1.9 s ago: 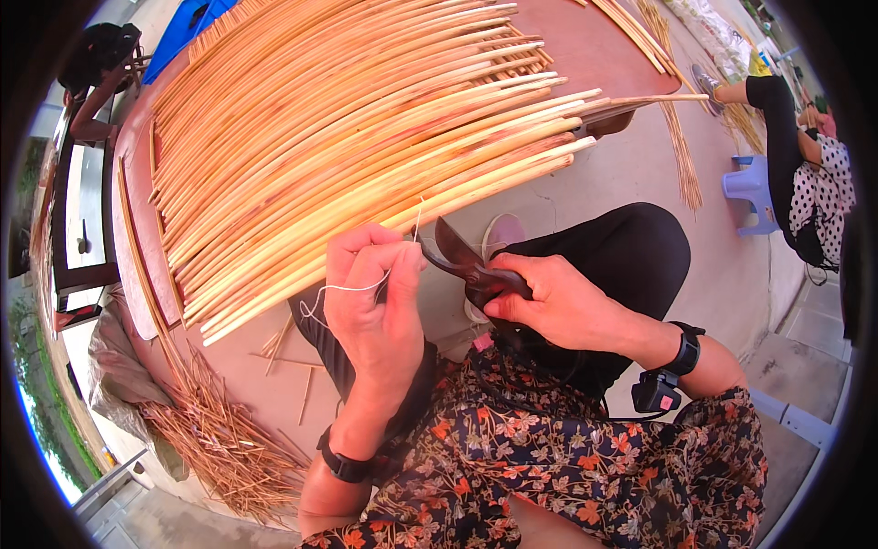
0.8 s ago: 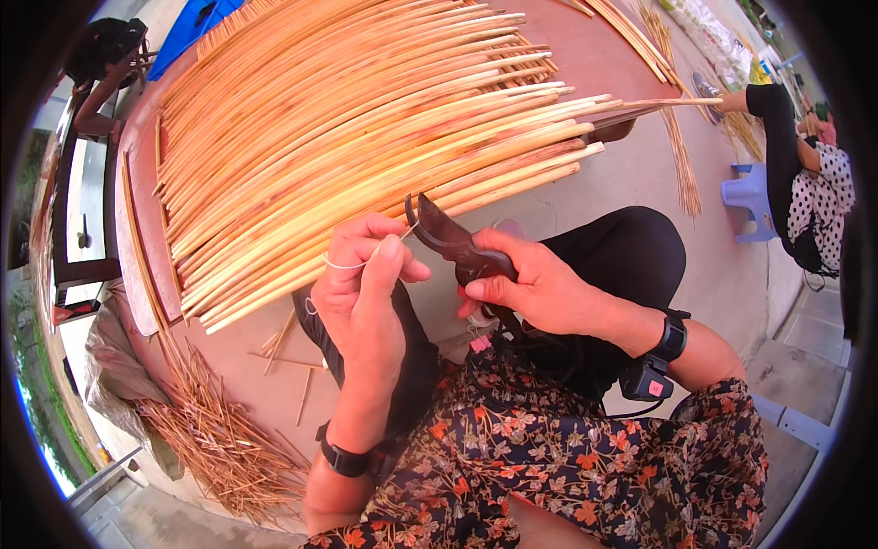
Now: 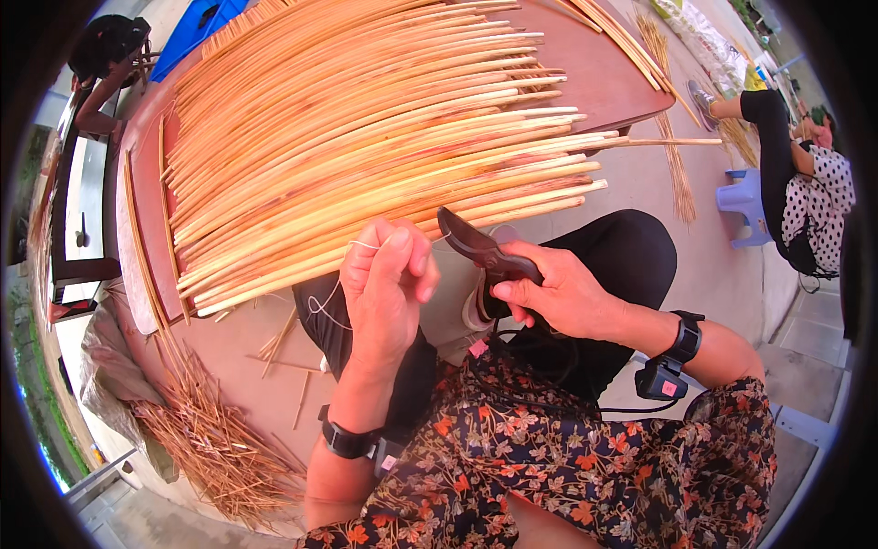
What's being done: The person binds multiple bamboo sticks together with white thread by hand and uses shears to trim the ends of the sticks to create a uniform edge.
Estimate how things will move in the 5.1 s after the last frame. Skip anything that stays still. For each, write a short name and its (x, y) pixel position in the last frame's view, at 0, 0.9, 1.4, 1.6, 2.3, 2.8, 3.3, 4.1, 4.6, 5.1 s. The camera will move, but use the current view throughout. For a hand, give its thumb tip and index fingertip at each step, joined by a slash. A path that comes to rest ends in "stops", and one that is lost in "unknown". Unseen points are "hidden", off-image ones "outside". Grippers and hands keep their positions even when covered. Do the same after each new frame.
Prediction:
dark metal pruning shears: (494, 258) (643, 63) (610, 67) (608, 67) (602, 63) stops
length of white thread: (329, 296) (337, 309) (349, 298) (342, 297) (347, 311) (379, 337) (349, 403) stops
bound bamboo mat with uneven ends: (370, 126) (370, 126) (370, 126) (370, 126) (370, 126) (370, 126) (370, 126) (362, 77) (338, 48) (343, 70)
single loose bamboo stick: hidden hidden hidden hidden hidden hidden hidden outside outside (517, 7)
left hand: (399, 227)/(397, 260) (307, 362)/(313, 385) (286, 269)/(294, 274) (280, 306)/(289, 309) (317, 362)/(322, 363) (338, 337)/(329, 329) (258, 384)/(252, 392) (373, 178)/(375, 168) (312, 157)/(306, 133) (300, 195)/(292, 164)
right hand: (498, 286)/(484, 274) (628, 67)/(637, 65) (613, 51)/(615, 33) (555, 82)/(544, 54) (422, 326)/(427, 315) (445, 339)/(449, 329) (501, 225)/(483, 203) (458, 114)/(472, 94) (463, 5)/outside (531, 18)/(535, 19)

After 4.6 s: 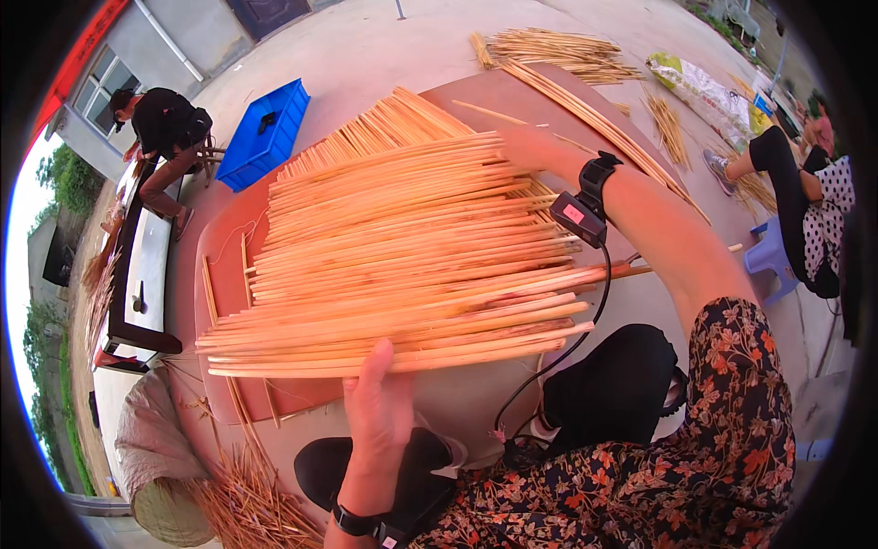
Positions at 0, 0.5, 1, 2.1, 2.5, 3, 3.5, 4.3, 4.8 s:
bound bamboo mat with uneven ends: (398, 254) (401, 264) (409, 278) (346, 208) (258, 153) (188, 171) (182, 162) (262, 116) (325, 93)
bound bamboo mat with trimmed ends: (384, 130) (384, 130) (384, 130) (384, 130) (384, 130) (384, 130) (425, 196) (611, 35) (678, 4)
single loose bamboo stick: (524, 125) (550, 145) (582, 131) (599, 184) stops
left hand: (383, 346)/(375, 314) (373, 371)/(364, 337) (373, 398)/(375, 371) (163, 183)/(177, 160) (96, 147)/(112, 132) unknown
right hand: (502, 149)/(507, 139) (564, 146)/(568, 146) (573, 138)/(571, 128) (513, 100)/(518, 100) (573, 171)/(569, 172) (514, 194)/(526, 184) (523, 163)/(515, 162) (735, 22)/outside outside

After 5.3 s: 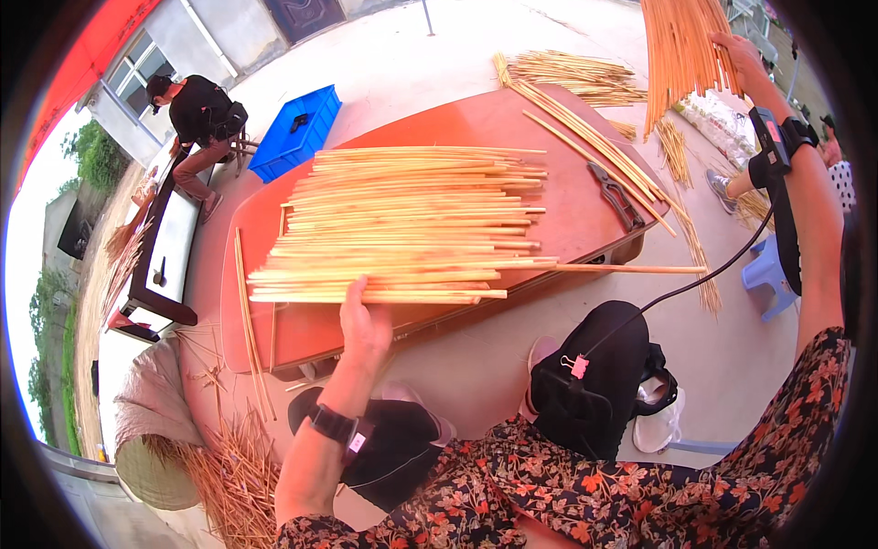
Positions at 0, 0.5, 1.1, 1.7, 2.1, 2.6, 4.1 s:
bound bamboo mat with uneven ends: (405, 220) (411, 207) (285, 181) (188, 170) (195, 162) (193, 158) (386, 255)
bound bamboo mat with trimmed ends: (683, 48) (615, 15) (446, 13) (431, 54) (448, 50) (458, 41) (529, 58)
left hand: (369, 280)/(372, 268) (389, 222)/(388, 214) (157, 161)/(165, 152) (77, 177)/(85, 162) (80, 159)/(87, 148) (92, 118)/(96, 116) (393, 323)/(401, 318)
right hand: (713, 31)/(714, 35) outside outside (507, 22)/(505, 9) (517, 25)/(505, 15) (532, 17)/(518, 10) outside

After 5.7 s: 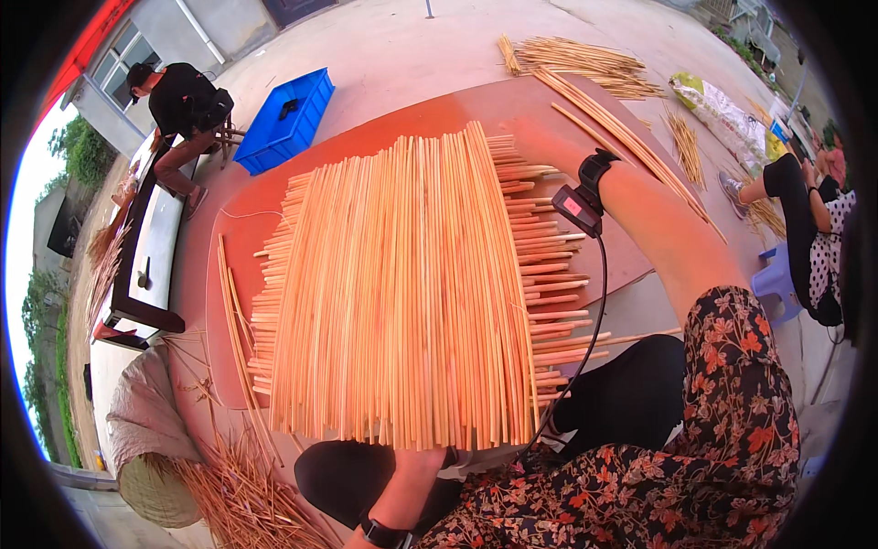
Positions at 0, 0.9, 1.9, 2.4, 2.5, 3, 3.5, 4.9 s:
bound bamboo mat with uneven ends: (535, 254) (517, 220) (537, 195) stops
bound bamboo mat with trimmed ends: (398, 281) (402, 252) (402, 252) (412, 255) (416, 252) (405, 254) (401, 245) (405, 257)
left hand: (416, 408)/(428, 387) (452, 368)/(468, 361) (301, 304)/(274, 286) (278, 297)/(265, 278) (279, 301)/(270, 283) (287, 309)/(278, 300) (292, 308)/(281, 304) (285, 308)/(290, 307)
right hand: (513, 137)/(506, 133) (472, 105)/(471, 79) (500, 223)/(507, 189) (528, 259)/(532, 233) (530, 273)/(536, 241) (523, 349)/(507, 283) (532, 317)/(527, 282) (529, 251)/(529, 242)

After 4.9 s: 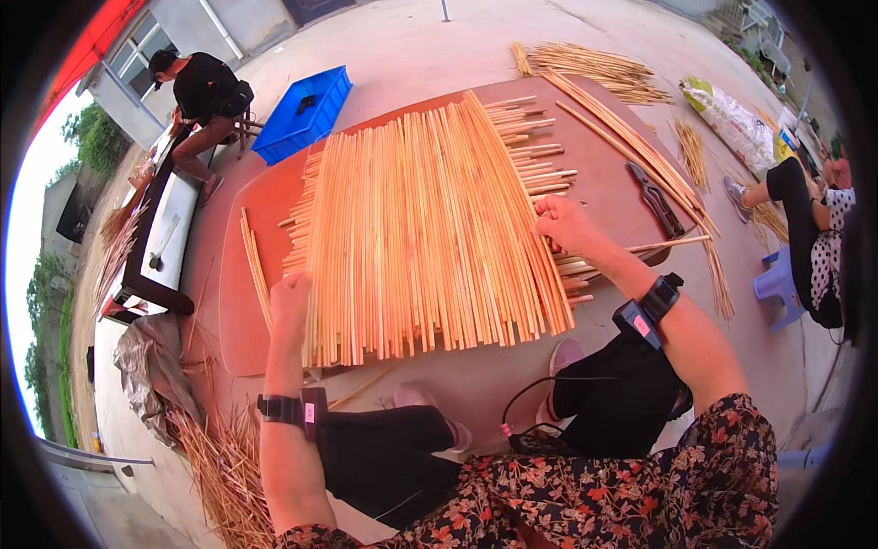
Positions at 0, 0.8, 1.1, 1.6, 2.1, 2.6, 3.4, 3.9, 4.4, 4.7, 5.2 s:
bound bamboo mat with uneven ends: (535, 165) (535, 165) (535, 165) (535, 165) (535, 165) (535, 165) (535, 165) (535, 165) (425, 225) (422, 209) (386, 198)
bound bamboo mat with trimmed ends: (423, 233) (446, 224) (468, 233) (525, 215) (453, 222) (453, 221) (463, 251) (474, 252) (639, 189) (633, 196) (638, 201)
left hand: (308, 276)/(313, 277) (481, 239)/(466, 226) (530, 276)/(524, 246) (401, 196)/(415, 209) (317, 193)/(361, 171) (359, 226)/(353, 199) (415, 263)/(414, 246) (432, 266)/(424, 243) (534, 313)/(548, 260) (530, 279)/(532, 237) (488, 238)/(488, 206)
right hand: (536, 228)/(536, 221) (490, 223)/(495, 237) (507, 219)/(514, 238) (548, 180)/(533, 183) (561, 218)/(544, 216) (578, 229)/(570, 229) (492, 210)/(490, 209) (515, 204)/(513, 208) (682, 159)/(660, 144) (689, 168)/(660, 146) (700, 172)/(668, 144)

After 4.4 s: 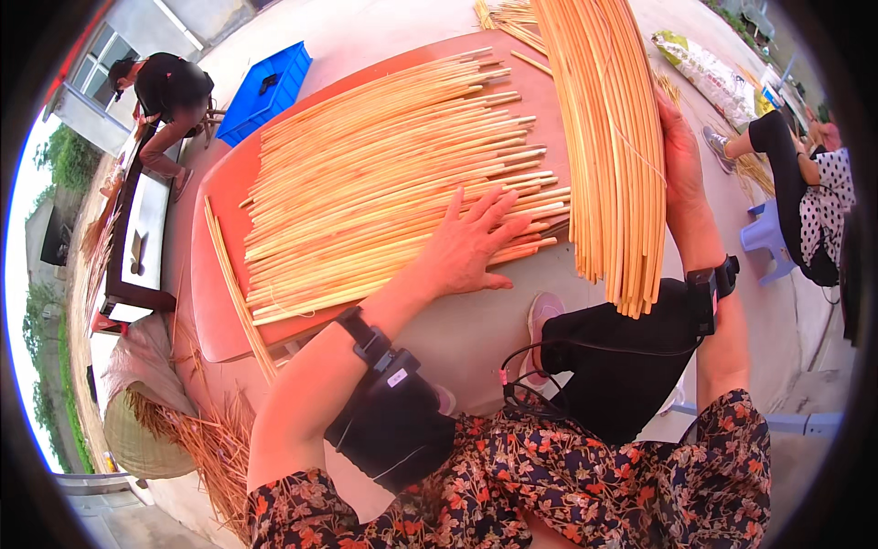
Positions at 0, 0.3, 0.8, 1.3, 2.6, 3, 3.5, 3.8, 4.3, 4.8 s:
bound bamboo mat with uneven ends: (384, 185) (383, 170) (347, 164) (336, 162) stops
bound bamboo mat with trimmed ends: (610, 130) (605, 138) (611, 142) (622, 150) (458, 220) (464, 220) (460, 227) (431, 234) (417, 235) (496, 196)
left hand: (510, 267)/(519, 210) (503, 232)/(502, 189) (456, 194)/(454, 161) (430, 187)/(421, 151) (509, 247)/(521, 247) (408, 274)/(446, 273) (427, 292)/(456, 297) (393, 302)/(423, 310) (491, 193)/(474, 159) (491, 210)/(476, 162)
right hand: (655, 96)/(629, 81) (663, 106)/(630, 84) (676, 110)/(639, 82) (677, 115)/(641, 91) (522, 152)/(517, 150) (547, 157)/(542, 150) (548, 149)/(545, 144) (494, 158)/(490, 152) (480, 161)/(470, 158) (535, 255)/(531, 189)

